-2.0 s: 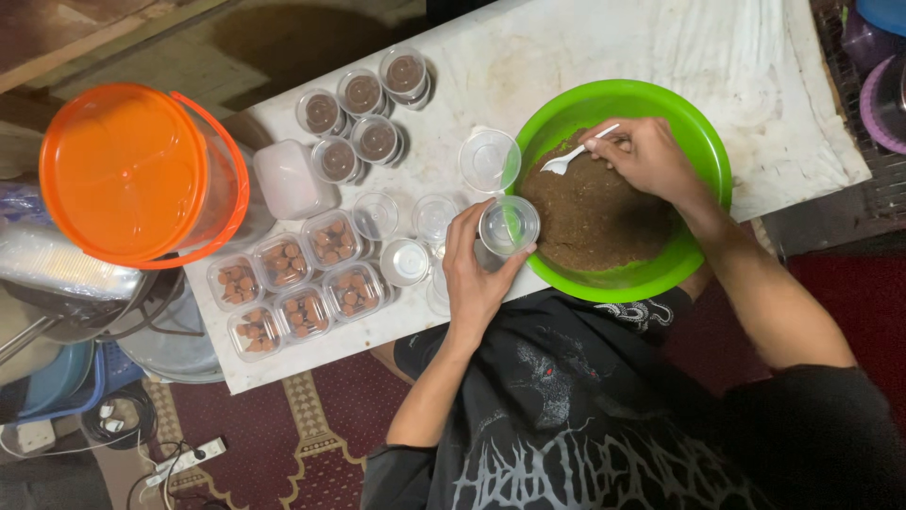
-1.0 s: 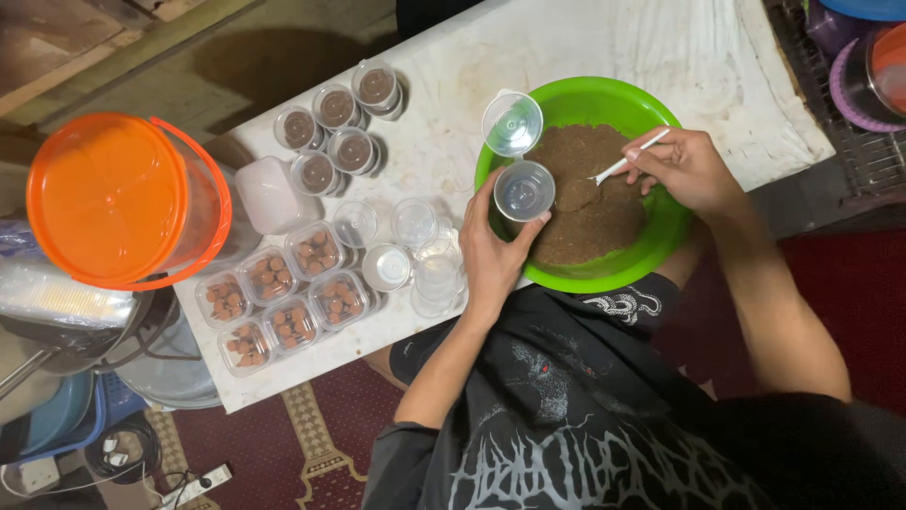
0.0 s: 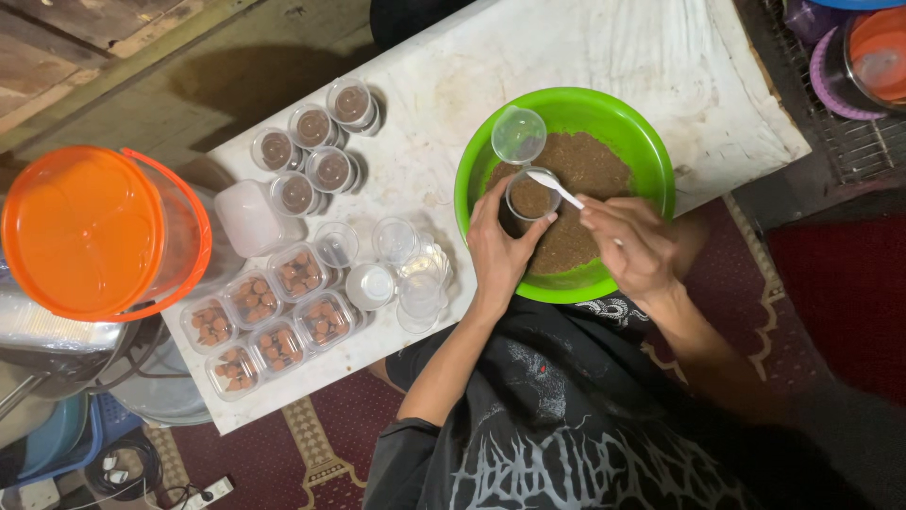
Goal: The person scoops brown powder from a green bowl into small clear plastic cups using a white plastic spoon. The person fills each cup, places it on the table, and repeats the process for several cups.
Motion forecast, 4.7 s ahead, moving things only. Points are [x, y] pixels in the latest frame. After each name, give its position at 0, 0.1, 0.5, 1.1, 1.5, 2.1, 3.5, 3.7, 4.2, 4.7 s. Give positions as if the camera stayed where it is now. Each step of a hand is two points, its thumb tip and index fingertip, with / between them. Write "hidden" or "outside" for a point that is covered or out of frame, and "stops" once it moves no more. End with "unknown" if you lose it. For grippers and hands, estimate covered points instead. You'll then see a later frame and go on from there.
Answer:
white plastic spoon: [572, 200] [589, 200] [589, 196] [576, 206] [636, 176] [570, 222] [573, 198] [582, 198] [589, 180] [584, 185]
clear plastic cup with hinged lid: [531, 197] [531, 197] [532, 201] [534, 203] [511, 194] [510, 195] [528, 200] stops
left hand: [559, 218]/[513, 176] [559, 219]/[512, 176] [557, 220]/[515, 178] [557, 223]/[513, 181] [530, 208]/[491, 176] [537, 210]/[486, 175] [548, 221]/[509, 177] stops
right hand: [587, 219]/[580, 210] [609, 209]/[607, 204] [612, 192]/[611, 184] [597, 207]/[601, 201] [665, 180]/[671, 174] [577, 222]/[575, 213] [591, 215]/[585, 214] [609, 203]/[605, 196] [614, 175]/[612, 173] [611, 178]/[607, 175]

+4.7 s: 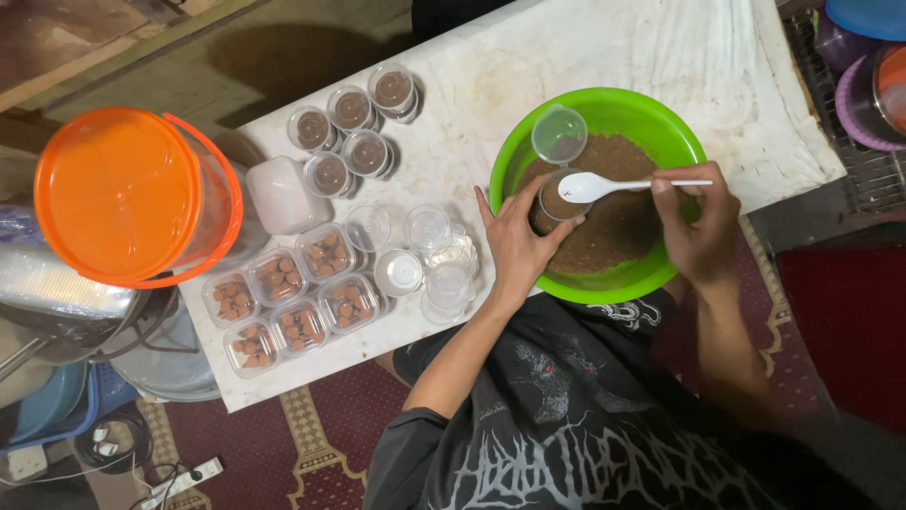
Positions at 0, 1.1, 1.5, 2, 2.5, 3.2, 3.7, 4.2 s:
white plastic spoon: [631, 186] [614, 189] [630, 190] [660, 177] [607, 211] [633, 190] [621, 181] [604, 204]
clear plastic cup with hinged lid: [562, 200] [563, 199] [561, 198] [559, 200] [566, 205] [571, 218] [587, 218] [547, 202]
left hand: [582, 221]/[549, 172] [582, 222]/[547, 175] [582, 219]/[544, 174] [580, 220]/[537, 190] [599, 229]/[555, 177] [602, 237]/[551, 199] [595, 250]/[569, 182] [592, 212]/[540, 168]
right hand: [662, 180]/[656, 178] [640, 185]/[638, 180] [656, 196]/[658, 189] [696, 183]/[693, 178] [624, 233]/[622, 231] [673, 201]/[669, 195] [663, 184]/[659, 177] [635, 206]/[635, 205]

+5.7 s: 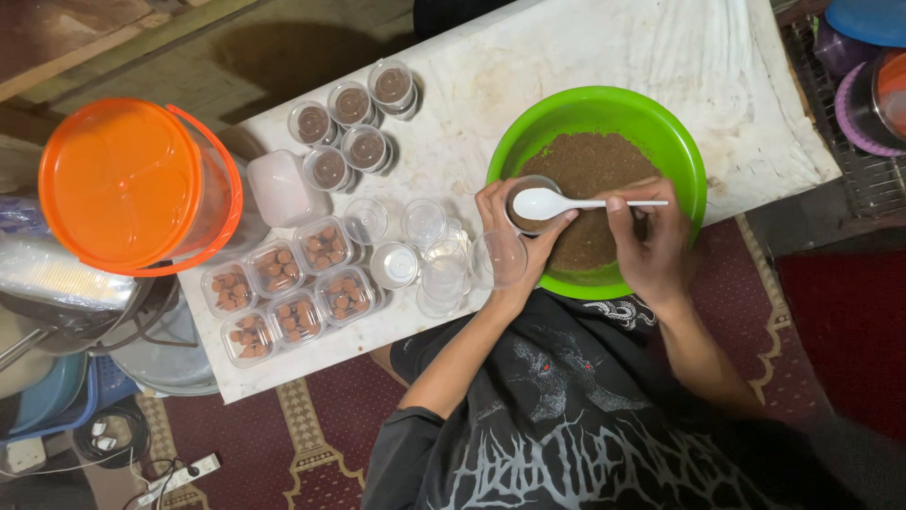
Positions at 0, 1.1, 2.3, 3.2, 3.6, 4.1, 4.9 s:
white plastic spoon: [586, 204] [595, 191] [585, 202] [601, 212] [662, 186] [615, 206] [630, 188]
clear plastic cup with hinged lid: [532, 205] [559, 205] [530, 209] [539, 217] [526, 209] [527, 202] [546, 199]
left hand: [575, 213]/[518, 179] [546, 232]/[533, 185] [557, 236]/[523, 176] [563, 241]/[535, 181] [549, 228]/[519, 181] [553, 217]/[517, 176] [567, 215]/[537, 172]
right hand: [616, 194]/[617, 194] [639, 190]/[635, 183] [609, 199]/[612, 195] [623, 208]/[627, 206] [696, 191]/[711, 186] [623, 202]/[632, 202] [659, 189]/[668, 181]

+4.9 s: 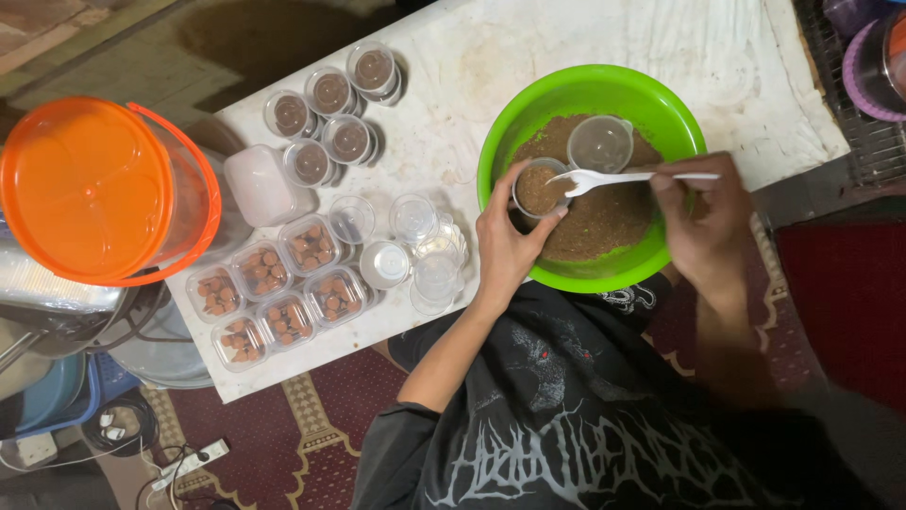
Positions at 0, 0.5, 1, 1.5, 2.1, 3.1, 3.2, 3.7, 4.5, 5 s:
white plastic spoon: [630, 177] [594, 189] [598, 177] [603, 179] [603, 168] [590, 209] [603, 193] [652, 185] [621, 228] [557, 222]
clear plastic cup with hinged lid: [541, 191] [542, 196] [545, 207] [543, 211] [540, 212] [528, 204] [529, 204] [522, 203] [540, 189] [533, 186]
left hand: [563, 208]/[530, 162] [563, 214]/[529, 163] [563, 229]/[545, 178] [562, 235]/[540, 180] [561, 236]/[540, 184] [553, 222]/[518, 175] [552, 222]/[520, 177] [557, 217]/[504, 183] [581, 190]/[511, 159] [577, 188]/[508, 166]
right hand: [661, 179]/[670, 169] [624, 184]/[632, 176] [619, 169]/[626, 161] [627, 167]/[635, 156] [627, 153]/[635, 144] [616, 225]/[618, 208] [630, 195]/[640, 188] [698, 184]/[704, 185] [643, 240]/[649, 237] [563, 242]/[567, 237]

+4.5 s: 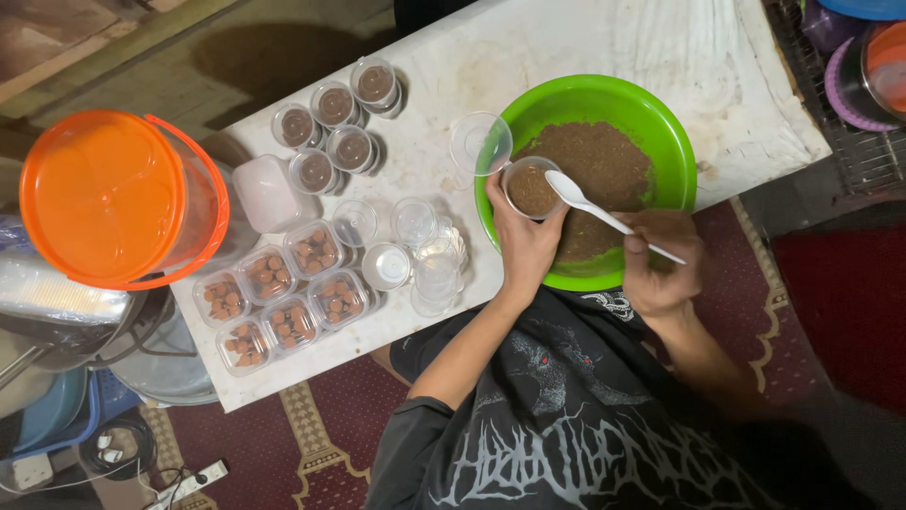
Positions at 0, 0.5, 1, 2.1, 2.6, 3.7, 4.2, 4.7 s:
white plastic spoon: [610, 220] [550, 217] [543, 220] [642, 194] [608, 218] [610, 209] stops
clear plastic cup with hinged lid: [534, 190] [527, 186] [527, 186] [541, 217] [534, 216] [549, 238] [549, 216] [534, 220]
left hand: [573, 189]/[505, 162] [568, 187]/[502, 169] [567, 190]/[503, 170] [569, 245]/[510, 170] [560, 254]/[519, 198] [556, 268]/[550, 218] [564, 265]/[528, 177] [541, 261]/[495, 167]
right hand: [632, 231]/[637, 229] [557, 238]/[560, 232] [554, 241]/[559, 239] [661, 189]/[674, 188] [611, 217]/[627, 177] [545, 253]/[548, 208] [546, 249]/[550, 214] [556, 241]/[534, 218]

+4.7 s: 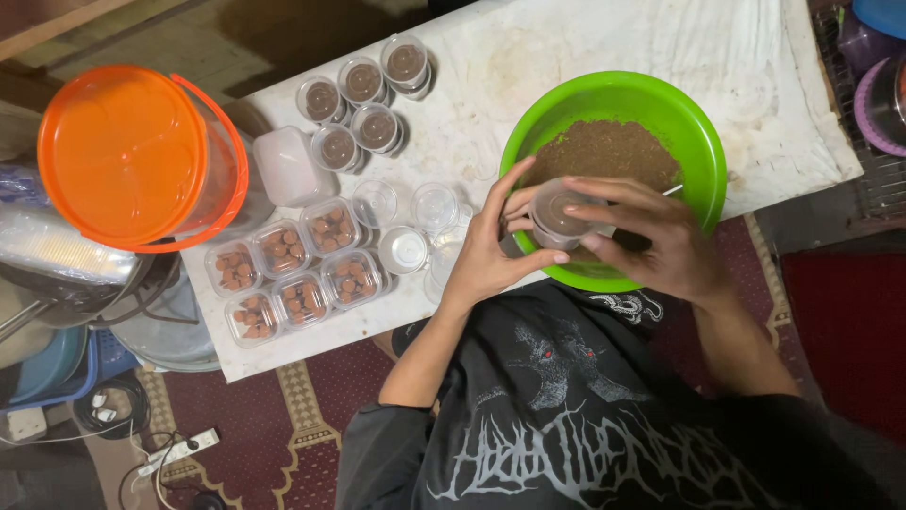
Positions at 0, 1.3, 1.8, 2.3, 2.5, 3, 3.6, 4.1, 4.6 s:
white plastic spoon: [646, 203] [646, 203] [646, 203] [646, 203] [639, 215] [629, 210] [617, 182] [662, 179] [664, 180]
clear plastic cup with hinged lid: [563, 215] [525, 194] [500, 188] [512, 197] [513, 199] [507, 193] [508, 192] [525, 191] [529, 193]
left hand: [565, 258]/[527, 158] [552, 222]/[513, 167] [534, 208]/[487, 153] [535, 227]/[476, 156] [540, 230]/[480, 157] [537, 221]/[474, 153] [538, 220]/[473, 152] [549, 223]/[490, 154] [552, 225]/[492, 154]
right hand: [586, 239]/[565, 213] [650, 202]/[663, 166] [654, 201]/[664, 175] [654, 218]/[665, 202] [653, 218]/[661, 210] [613, 221]/[612, 214] [606, 188]/[606, 187] [668, 173]/[668, 177] [669, 170]/[667, 175]

